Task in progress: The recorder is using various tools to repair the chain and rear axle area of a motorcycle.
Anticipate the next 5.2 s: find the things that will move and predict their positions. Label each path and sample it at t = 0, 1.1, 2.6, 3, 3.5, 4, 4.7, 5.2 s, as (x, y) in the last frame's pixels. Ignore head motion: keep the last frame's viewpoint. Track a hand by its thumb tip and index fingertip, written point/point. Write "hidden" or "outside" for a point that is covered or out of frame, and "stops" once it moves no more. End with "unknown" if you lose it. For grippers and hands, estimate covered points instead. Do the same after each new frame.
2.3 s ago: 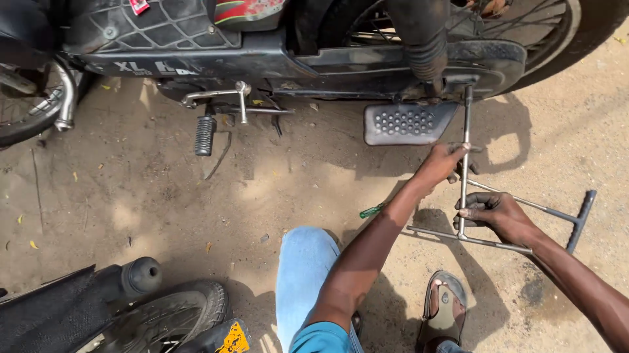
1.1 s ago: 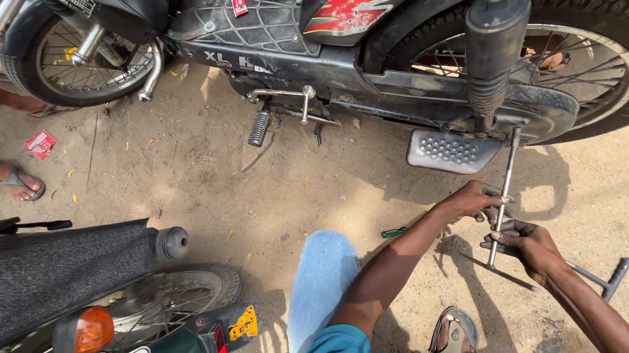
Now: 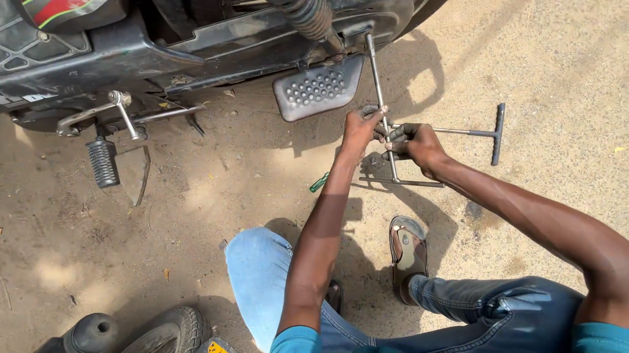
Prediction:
silver T-handle socket wrench: (384, 120) (371, 114) (374, 117) (378, 117) (374, 118) (378, 114) (367, 119) (372, 117)
left hand: (386, 111)/(386, 111) (370, 92)/(370, 94) (361, 72)/(370, 82) (362, 73)/(371, 80) (361, 71)/(373, 74) (358, 59)/(371, 67) (352, 56)/(364, 67) (353, 52)/(366, 58)
right hand: (391, 146)/(390, 138) (389, 182)/(386, 145) (407, 180)/(409, 165) (411, 176)/(391, 179) (411, 175)/(398, 173) (411, 184)/(398, 187) (374, 186)/(402, 173) (390, 182)/(390, 169)

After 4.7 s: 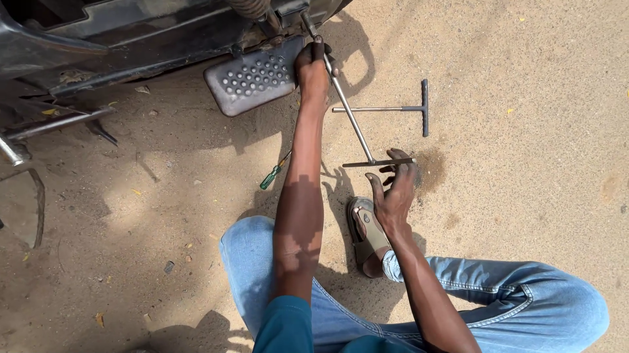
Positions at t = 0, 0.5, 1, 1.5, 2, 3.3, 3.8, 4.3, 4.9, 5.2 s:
silver T-handle socket wrench: (345, 103) (351, 101) (350, 91) (343, 93) (347, 90) (353, 133) (357, 128) (343, 136) (305, 165) (310, 166)
left hand: (318, 41)/(331, 52) (320, 37)/(333, 42) (327, 42)/(338, 52) (315, 32)/(326, 49) (310, 26)/(323, 38) (331, 75)/(328, 84) (324, 90)/(314, 82) (308, 105)/(303, 110) (274, 144)/(269, 147) (281, 149)/(273, 152)
right hand: (366, 168)/(389, 152) (377, 163)/(374, 150) (396, 150)/(383, 151) (382, 146)/(369, 148) (383, 150)/(362, 171) (363, 43)/(358, 36) (324, 49)/(327, 50) (339, 16)/(334, 20) outside outside

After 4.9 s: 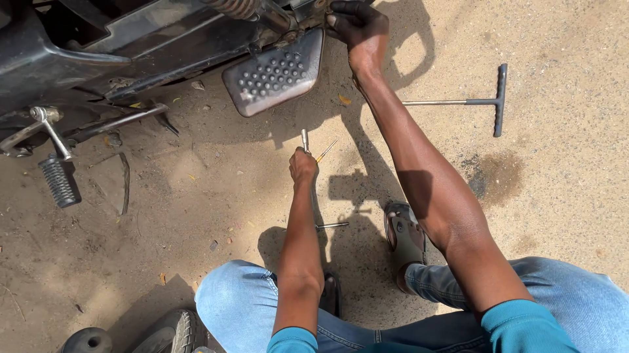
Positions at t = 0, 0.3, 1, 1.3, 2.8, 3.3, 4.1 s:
left hand: (308, 152)/(305, 154) (314, 158)/(307, 159) (316, 48)/(313, 37) (315, 51)/(316, 29) (293, 118)/(280, 96) (289, 125)/(281, 99) (289, 119)/(282, 95)
right hand: (334, 17)/(334, 5) (328, 16)/(328, 7) (330, 29)/(329, 17) (331, 29)/(331, 18) (340, 13)/(343, 18) (335, 13)/(341, 12) (345, 7)/(351, 6)

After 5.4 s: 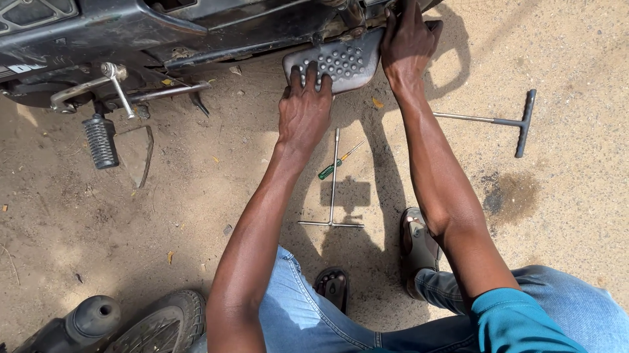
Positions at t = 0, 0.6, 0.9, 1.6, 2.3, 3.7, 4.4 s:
silver T-handle socket wrench: (334, 183) (334, 183) (334, 183) (334, 183) (334, 183) (334, 183) (362, 182)
left hand: (316, 99)/(321, 80) (312, 97)/(319, 80) (312, 98)/(319, 80) (313, 97)/(318, 82) (314, 98)/(318, 81) (356, 144)/(354, 140) (366, 152)/(361, 142)
right hand: (395, 11)/outside (399, 8)/(406, 5) (395, 16)/(405, 22) (394, 12)/(402, 19) (398, 15)/(400, 25) unknown

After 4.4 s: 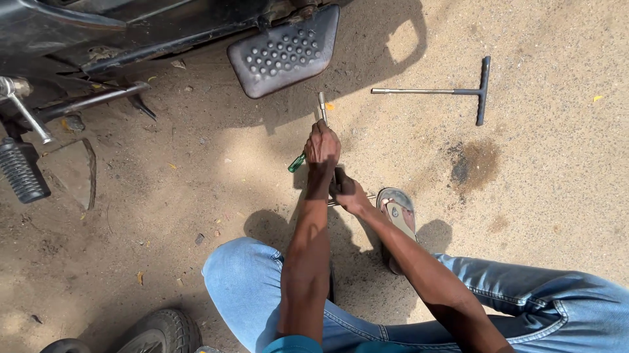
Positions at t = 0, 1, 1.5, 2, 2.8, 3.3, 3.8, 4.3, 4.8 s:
silver T-handle socket wrench: (327, 157) (365, 102) (364, 104) (358, 111) (364, 110) (355, 112) (369, 106) (363, 107) (366, 102)
left hand: (327, 130)/(321, 121) (346, 28)/(354, 34) (346, 21)/(354, 32) (346, 24)/(352, 29) (354, 36)/(367, 50) (355, 29)/(369, 32) (355, 16)/(371, 28) (350, 12)/(362, 34) (350, 14)/(361, 32)
right hand: (334, 184)/(336, 177) (378, 131)/(383, 113) (378, 131)/(381, 113) (396, 138)/(379, 123) (401, 170)/(411, 154) (402, 172)/(398, 150) (422, 169)/(415, 164) (418, 159)/(390, 167) (424, 155)/(401, 171)

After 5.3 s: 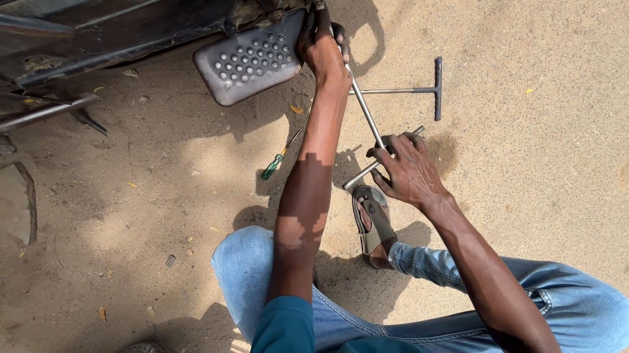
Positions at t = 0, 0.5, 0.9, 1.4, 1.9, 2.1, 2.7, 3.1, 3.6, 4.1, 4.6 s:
silver T-handle socket wrench: (357, 90) (354, 83) (352, 80) (352, 65) (359, 69) (355, 72) (336, 71) (335, 67) (349, 50) (347, 71) (341, 83)
left hand: (322, 10)/(336, 29) (329, 25)/(336, 18) (300, 50)/(292, 38) (290, 75)/(293, 70) (284, 74)/(287, 70) (282, 73)/(285, 67) (266, 69)/(263, 71) (266, 68)/(267, 64) (288, 64)/(276, 60) (291, 66)/(284, 53) (297, 58)/(287, 54)
right hand: (376, 177)/(374, 157) (372, 139)/(379, 160) (382, 133)/(372, 151) (387, 120)/(369, 125) (387, 116)/(374, 127) (377, 119)/(368, 128) (342, 127)/(342, 130) (331, 136)/(336, 148) (375, 106)/(361, 105) (363, 118)/(353, 123) (354, 135)/(347, 137)

